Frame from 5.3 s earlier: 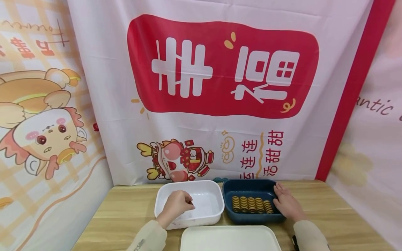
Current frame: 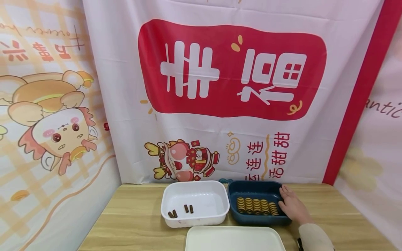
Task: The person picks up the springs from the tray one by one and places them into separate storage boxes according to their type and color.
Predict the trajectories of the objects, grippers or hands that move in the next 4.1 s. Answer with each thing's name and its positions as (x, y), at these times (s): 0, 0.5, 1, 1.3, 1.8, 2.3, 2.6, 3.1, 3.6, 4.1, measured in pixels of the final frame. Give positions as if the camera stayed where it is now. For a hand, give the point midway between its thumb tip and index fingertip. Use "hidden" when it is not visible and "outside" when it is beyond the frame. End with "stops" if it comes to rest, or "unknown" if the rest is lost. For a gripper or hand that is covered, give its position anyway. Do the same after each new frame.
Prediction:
short brown spring: hidden hidden hidden hidden (221, 229) (214, 220) (207, 209) (198, 198) (195, 194) (196, 203)

